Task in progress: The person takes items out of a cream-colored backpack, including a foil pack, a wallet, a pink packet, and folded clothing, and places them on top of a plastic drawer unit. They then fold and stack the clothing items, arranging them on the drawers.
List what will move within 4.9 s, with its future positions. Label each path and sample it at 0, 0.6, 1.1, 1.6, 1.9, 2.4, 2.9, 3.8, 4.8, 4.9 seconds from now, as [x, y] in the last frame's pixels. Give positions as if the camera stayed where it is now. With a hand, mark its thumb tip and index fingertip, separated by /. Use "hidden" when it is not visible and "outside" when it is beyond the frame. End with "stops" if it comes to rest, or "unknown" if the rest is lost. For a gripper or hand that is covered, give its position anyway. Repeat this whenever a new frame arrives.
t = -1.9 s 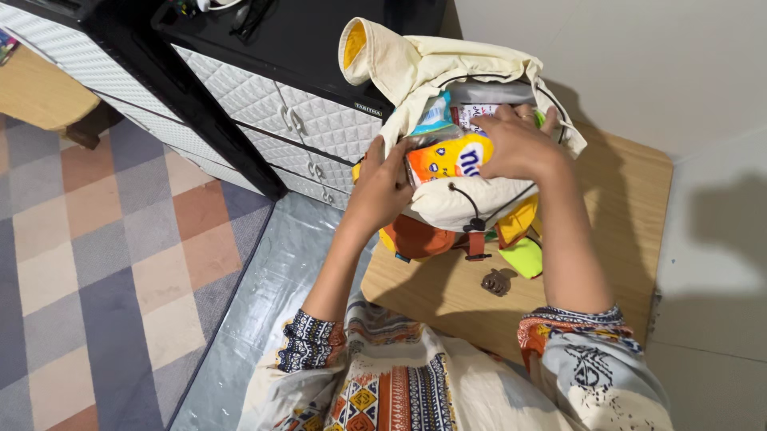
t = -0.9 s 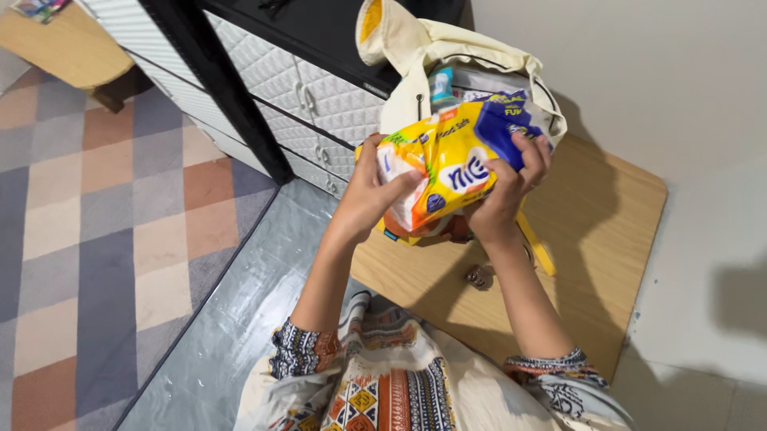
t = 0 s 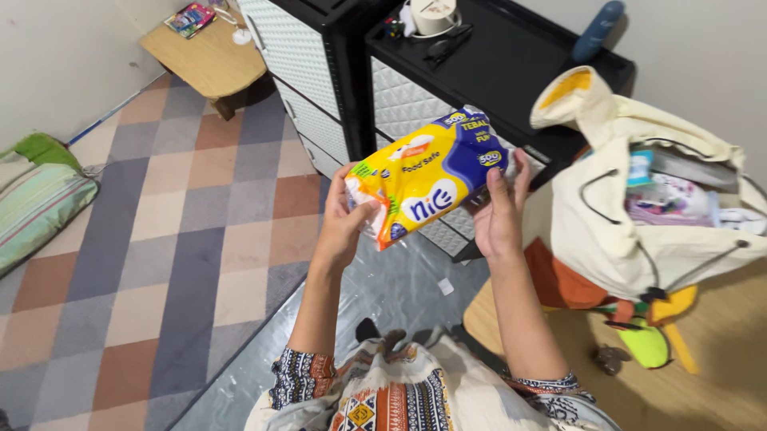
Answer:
yellow and blue tissue pack: [428, 174] [423, 124] [426, 28] outside [494, 5] outside outside outside stops
small turquoise and white plastic packet: [639, 169] [639, 169] [639, 169] [639, 169] [639, 169] [639, 169] [639, 169] [639, 169] [589, 100] [588, 104]
cream and orange backpack: [647, 215] [647, 215] [647, 215] [647, 215] [647, 215] [647, 215] [647, 215] [647, 215] [594, 144] [597, 141]
black folded eyeglasses: [448, 46] [448, 46] [447, 22] outside outside outside outside outside stops
left hand: [377, 204]/[363, 165] [393, 175]/[373, 126] [392, 58]/[385, 27] [462, 22]/outside [441, 22]/outside [417, 2]/outside [402, 9]/outside [420, 4]/outside [571, 118]/[577, 65] [567, 117]/[567, 68]
right hand: [496, 175]/[513, 154] [455, 118]/[465, 106] [496, 25]/[479, 28] [495, 11]/[517, 3] [498, 30]/[512, 13] [502, 27]/[516, 8] [463, 19]/outside [464, 25]/[480, 6] [582, 104]/[603, 97] [584, 106]/[591, 104]

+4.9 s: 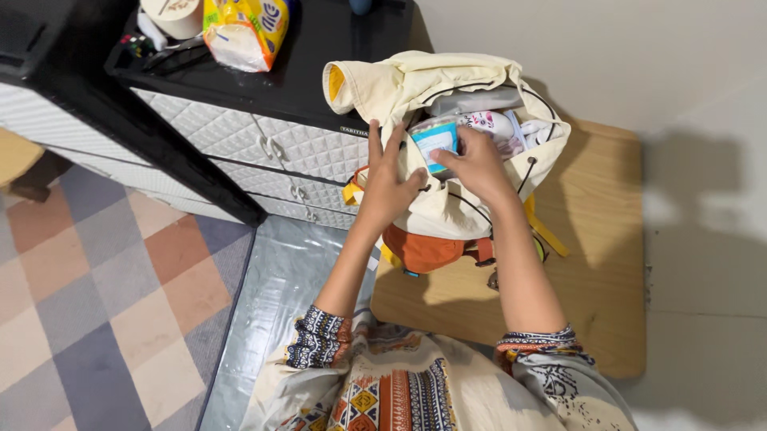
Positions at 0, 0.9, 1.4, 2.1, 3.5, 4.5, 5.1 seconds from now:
small turquoise and white plastic packet: [436, 146] [323, 87] [264, 67] [254, 70] [238, 72] stops
white and pink lotion bottle: [489, 125] [489, 125] [489, 125] [489, 125] [461, 145] [425, 67] outside
cream and orange backpack: [459, 165] [434, 148] [434, 148] [434, 148] [463, 168] [471, 162] [471, 162]
left hand: [423, 174]/[400, 123] [271, 128]/[245, 80] [224, 106]/[214, 70] [238, 101]/[228, 65] [400, 177]/[395, 172] [384, 136]/[382, 98] [395, 50]/[395, 4]
right hand: [434, 155]/[439, 144] [306, 104]/[317, 78] [269, 76]/[271, 58] [281, 87]/[291, 69] [423, 179]/[418, 129] [423, 82]/outside outside

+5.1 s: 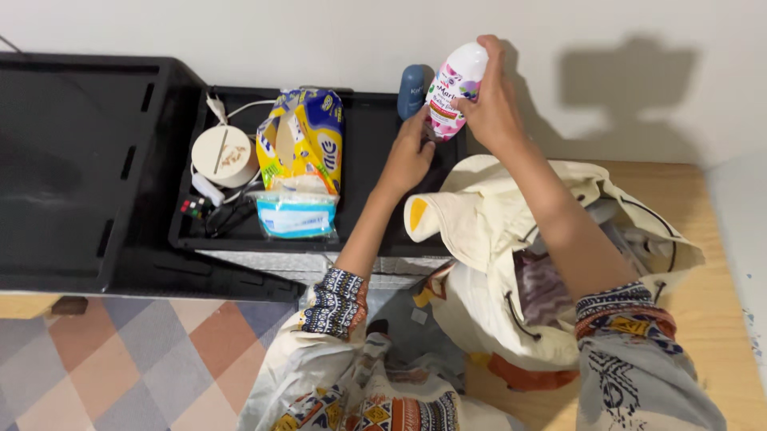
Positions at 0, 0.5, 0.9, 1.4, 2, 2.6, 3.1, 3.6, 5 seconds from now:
white and pink lotion bottle: [454, 91] [445, 81] [431, 89] [426, 79] [439, 84] [441, 89] [428, 92] stops
translucent grey plastic case: [558, 210] [558, 210] [558, 210] [558, 210] [558, 210] [558, 210] [558, 210] [558, 210] [403, 164]
cream and orange backpack: [551, 263] [551, 263] [551, 263] [551, 263] [551, 263] [551, 263] [551, 263] [535, 266] [530, 262]
left hand: [430, 146]/[425, 104] [441, 149]/[435, 104] [437, 147]/[435, 102] [416, 120]/[423, 78] [410, 110]/[391, 81] [412, 113]/[395, 86] [409, 121]/[388, 84] [482, 216]/[486, 192] [397, 194]/[381, 168]
right hand: [455, 103]/[481, 39] [453, 101]/[469, 34] [457, 101]/[477, 34] [459, 108]/[467, 77] [435, 97]/[446, 83] [439, 108]/[450, 86] [449, 106]/[460, 81] [538, 203]/[535, 194] [464, 238]/[459, 204]

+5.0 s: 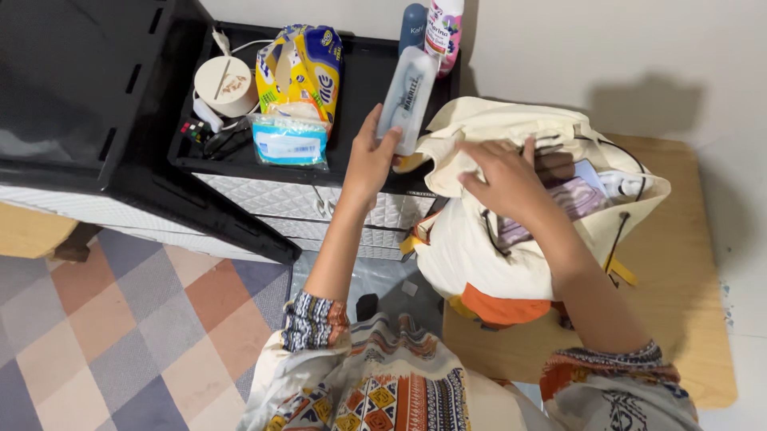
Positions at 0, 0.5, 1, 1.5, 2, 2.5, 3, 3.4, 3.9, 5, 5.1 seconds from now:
translucent grey plastic case: [406, 101] [420, 99] [425, 96] [415, 104] stops
brown leather wallet: [552, 165] [552, 165] [552, 165] [552, 165] [552, 165] [539, 199] [551, 211] [525, 213] [374, 111] [373, 80] [372, 79]
left hand: [398, 130]/[383, 106] [419, 123]/[401, 105] [425, 125]/[408, 104] [490, 200]/[487, 158] [491, 249]/[488, 201] [478, 249]/[470, 195] [476, 243]/[471, 198] [464, 191]/[471, 172] [349, 138]/[353, 96] [358, 94]/[349, 81] [361, 95]/[349, 79]
right hand: [463, 180]/[461, 145] [467, 167]/[472, 165] [484, 183]/[484, 172] [549, 202]/[545, 183] [556, 259]/[548, 198] [542, 207]/[531, 167] [559, 220]/[552, 180] [539, 218]/[553, 205] [405, 183]/[414, 143] [379, 123]/[401, 97] [381, 122]/[400, 93]

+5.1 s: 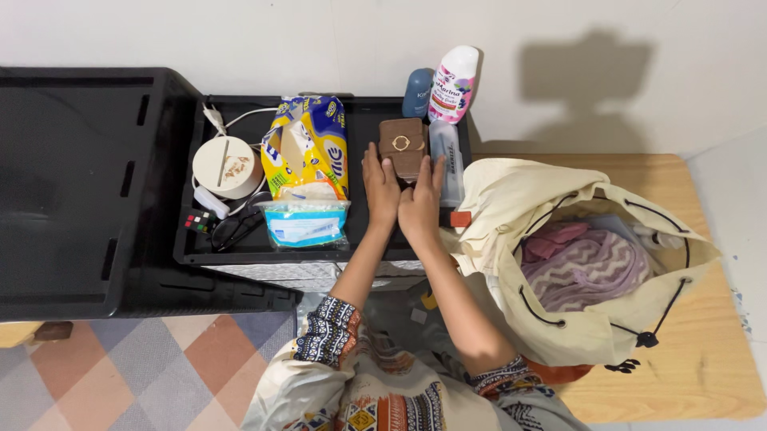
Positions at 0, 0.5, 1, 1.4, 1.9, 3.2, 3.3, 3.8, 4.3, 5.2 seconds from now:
yellow and blue tissue pack: [306, 147] [306, 147] [306, 147] [306, 147] [306, 147] [306, 147] [306, 147] [306, 147] [306, 147] [338, 157]
brown leather wallet: [401, 147] [395, 142] [403, 178] stops
white folded selfie stick: [657, 234] [657, 234] [657, 234] [657, 234] [636, 227] [599, 226] [569, 231] [443, 274] [311, 232] [335, 89]
cream and orange backpack: [573, 263] [573, 263] [549, 262] [541, 264] [533, 260] [568, 286] stops
left hand: [387, 159]/[372, 143] [407, 171]/[400, 150] [507, 244]/[513, 224] [631, 275]/[641, 263] [655, 268]/[656, 223] [648, 271]/[614, 233] [583, 264]/[554, 237] [367, 307]/[349, 282] [234, 260]/[220, 246] [373, 185]/[350, 129]
right hand: [413, 188]/[430, 157] [418, 213]/[438, 171] [629, 253]/[616, 230] [677, 269]/[683, 251] [679, 255]/[670, 230] [612, 276]/[638, 238] [607, 287]/[632, 248] [526, 315]/[539, 283] [383, 270]/[377, 229] [382, 117]/[389, 90]

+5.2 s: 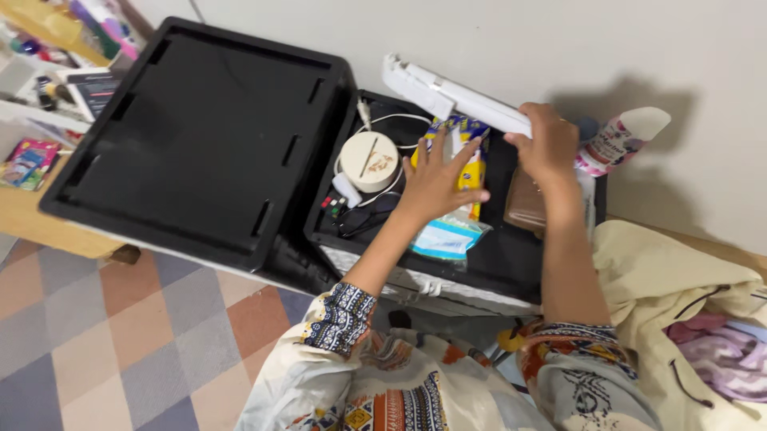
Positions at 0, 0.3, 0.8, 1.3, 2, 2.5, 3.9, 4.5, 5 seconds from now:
yellow and blue tissue pack: [453, 165] [457, 171] [459, 182] [451, 183] [417, 167] stops
white folded selfie stick: [461, 99] [455, 104] [447, 126] stops
pink baby wipes packet: [695, 327] [695, 327] [695, 327] [695, 327] [695, 327] [695, 327] [708, 325] [678, 274] [612, 271]
cream and orange backpack: [677, 335] [677, 335] [677, 335] [677, 335] [677, 335] [649, 344] [699, 362] [727, 412] [727, 412]
left hand: [485, 199]/[475, 141] [456, 209]/[460, 175] [462, 213]/[458, 186] [451, 194]/[456, 162] [466, 249]/[476, 220] [635, 368]/[659, 343] [643, 351]/[662, 304] [632, 305]/[628, 290] [635, 357]/[604, 294]
right hand: [505, 135]/[521, 111] [501, 135]/[511, 113] [499, 150]/[500, 128] [486, 158]/[491, 136] [540, 265]/[547, 238] [717, 331]/[725, 313] [766, 337]/[757, 325] [703, 341]/outside [620, 353]/[638, 322]

